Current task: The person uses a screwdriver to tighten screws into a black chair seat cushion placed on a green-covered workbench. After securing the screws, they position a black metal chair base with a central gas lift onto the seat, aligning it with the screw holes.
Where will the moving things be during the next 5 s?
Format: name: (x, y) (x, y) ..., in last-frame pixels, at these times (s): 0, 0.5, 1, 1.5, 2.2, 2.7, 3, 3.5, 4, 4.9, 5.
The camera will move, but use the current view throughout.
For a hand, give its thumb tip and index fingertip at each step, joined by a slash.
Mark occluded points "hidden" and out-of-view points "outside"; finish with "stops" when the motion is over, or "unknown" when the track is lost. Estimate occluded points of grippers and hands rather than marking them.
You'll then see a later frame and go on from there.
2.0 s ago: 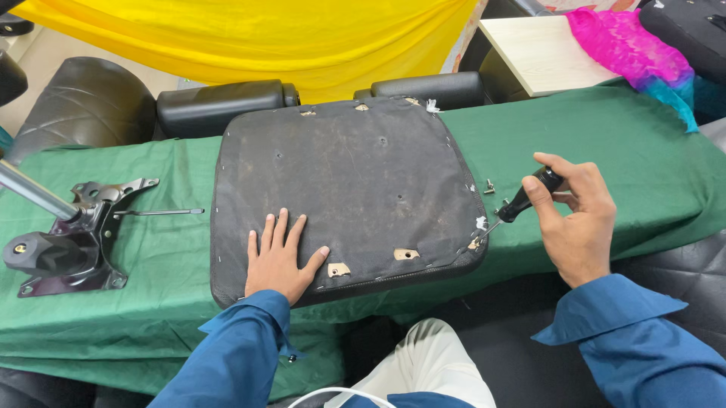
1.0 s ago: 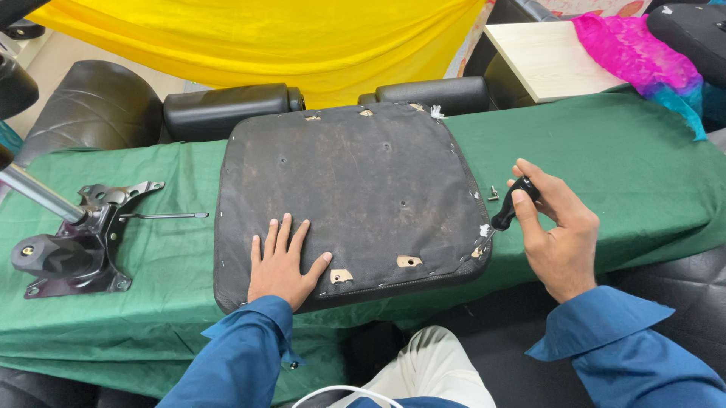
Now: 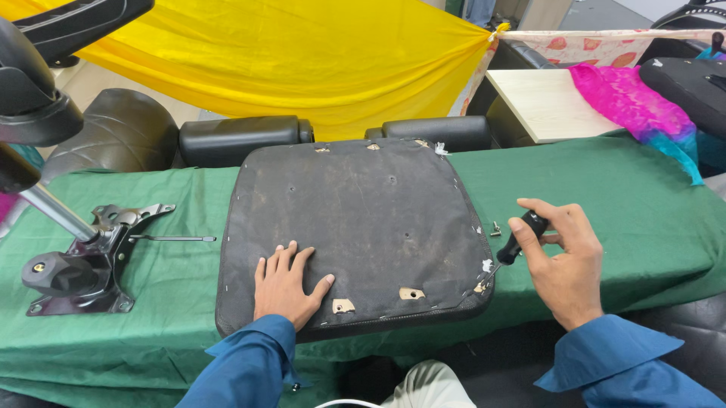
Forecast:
black-handled screwdriver: (512, 249) (485, 204) (426, 223) stops
small silver screw: hidden (505, 258) (505, 258) (505, 258) (510, 257) (505, 265) (516, 243) (431, 268) (418, 295) stops
right hand: (515, 223)/(523, 201) (498, 179)/(515, 164) (429, 257)/(430, 241) (525, 233)/(531, 218) (510, 263)/(512, 251) (509, 264)/(510, 259) (513, 232)/(518, 226) (436, 270)/(431, 261) (424, 294)/(422, 284) (418, 297)/(417, 288) (417, 299)/(416, 288)

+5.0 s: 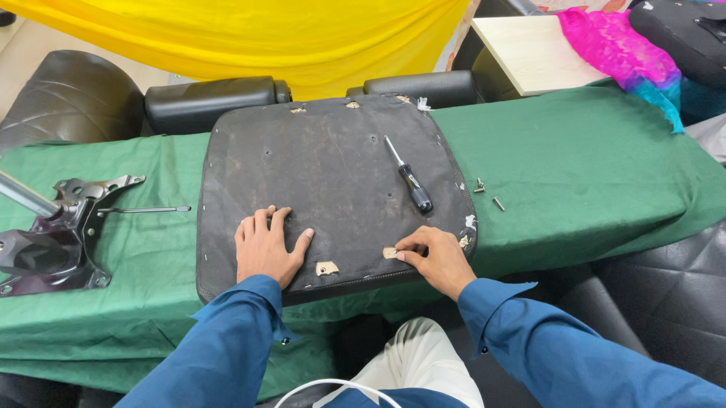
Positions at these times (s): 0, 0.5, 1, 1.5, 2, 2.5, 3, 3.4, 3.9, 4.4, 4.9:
black-handled screwdriver: (408, 177) (408, 177) (400, 177) (456, 192) (441, 217) (423, 224) (414, 223) (414, 219) (412, 217) (412, 225) (416, 224)
left hand: (309, 233)/(285, 210) (310, 233)/(286, 209) (314, 235)/(288, 212) (392, 260)/(381, 239) (400, 263)/(395, 253) (400, 261)/(393, 253) (401, 261)/(395, 253) (401, 261)/(394, 253) (399, 263)/(394, 256) stops
right hand: (399, 256)/(398, 246) (411, 233)/(412, 221) (416, 201)/(421, 180) (482, 158)/(491, 137) (463, 190)/(467, 165) (433, 201)/(441, 174) (424, 211)/(422, 171) (432, 198)/(422, 167) (421, 197)/(417, 169) (412, 207)/(409, 179) (418, 199)/(415, 176)

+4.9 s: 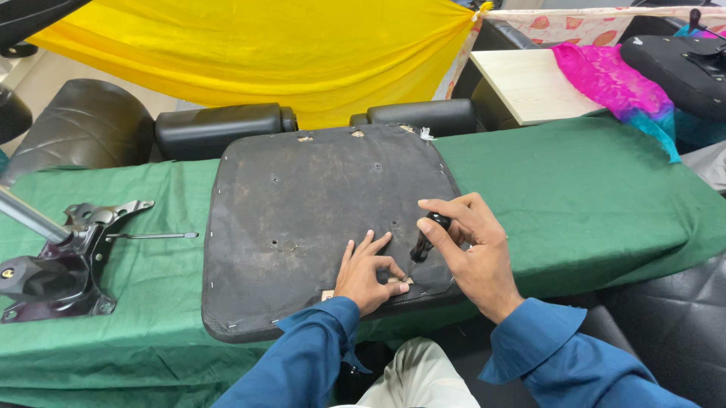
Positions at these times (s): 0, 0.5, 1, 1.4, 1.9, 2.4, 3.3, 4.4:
right hand: (424, 224)/(421, 201) (429, 226)/(426, 208) (431, 225)/(428, 206) (437, 222)/(428, 196) (446, 217)/(435, 189) (442, 219)/(433, 188) (442, 214)/(429, 197) (437, 210)/(427, 194)

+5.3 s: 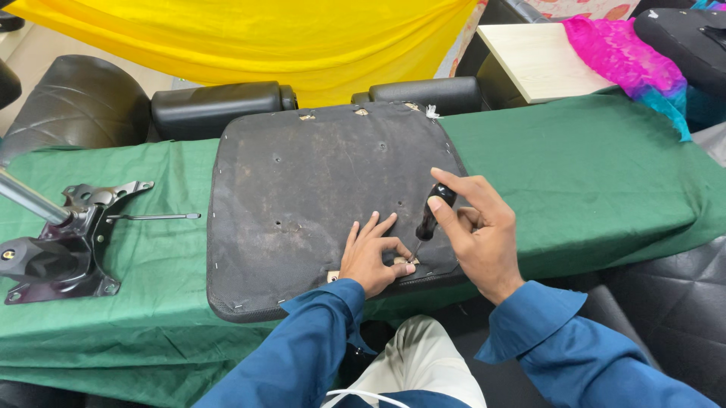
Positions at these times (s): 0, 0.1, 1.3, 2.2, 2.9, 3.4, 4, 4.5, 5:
right hand: (435, 206)/(435, 175) (434, 205)/(436, 177) (431, 197)/(430, 179) (443, 199)/(435, 168) (431, 199)/(431, 178) (429, 200)/(430, 176) (425, 194)/(423, 176) (435, 192)/(431, 174) (444, 194)/(435, 170)

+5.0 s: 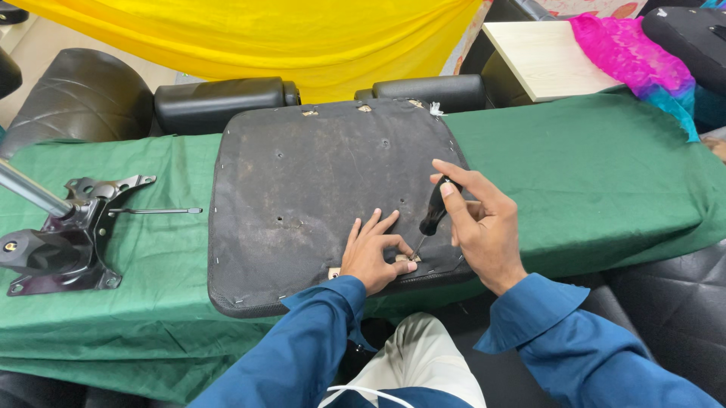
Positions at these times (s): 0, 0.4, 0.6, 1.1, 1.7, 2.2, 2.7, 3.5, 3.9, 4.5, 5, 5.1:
right hand: (447, 192)/(439, 168) (458, 187)/(443, 158) (444, 191)/(439, 172) (445, 196)/(441, 166) (436, 194)/(430, 172) (432, 195)/(426, 171) (435, 187)/(432, 158) (432, 191)/(430, 166) (435, 192)/(435, 170) (451, 199)/(453, 173) (445, 204)/(448, 179) (453, 200)/(449, 171)

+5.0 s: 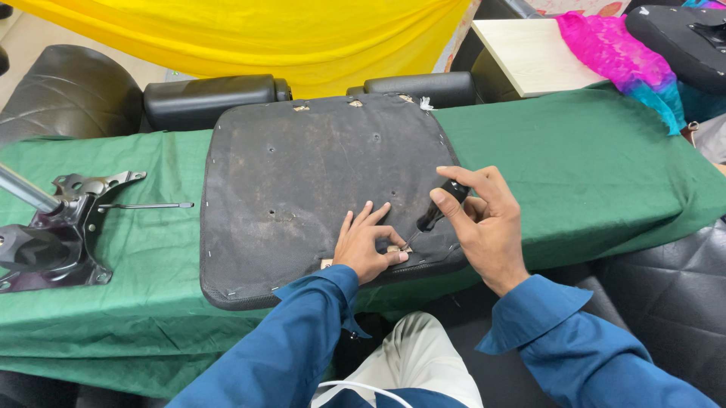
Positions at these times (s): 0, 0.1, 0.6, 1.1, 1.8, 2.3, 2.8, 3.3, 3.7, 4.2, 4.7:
black-handled screwdriver: (430, 218) (429, 216) (430, 219) (433, 221) (428, 218) (430, 221) (431, 218) (428, 220) (433, 217) (436, 173) (427, 185)
left hand: (406, 259)/(401, 250) (406, 259)/(401, 250) (406, 260)/(401, 250) (406, 260)/(403, 250) (407, 264)/(404, 251) (409, 264)/(406, 252) (409, 265)/(406, 252) (408, 266)/(406, 252) (405, 265)/(405, 246) (351, 239)/(324, 203) (348, 238)/(322, 201)
right hand: (436, 195)/(439, 170) (444, 191)/(440, 162) (440, 193)/(438, 172) (445, 195)/(446, 171) (440, 202)/(439, 167) (445, 202)/(439, 173) (453, 187)/(445, 166) (434, 196)/(434, 165) (432, 188)/(440, 158) (434, 191)/(448, 182) (495, 195)/(500, 185)

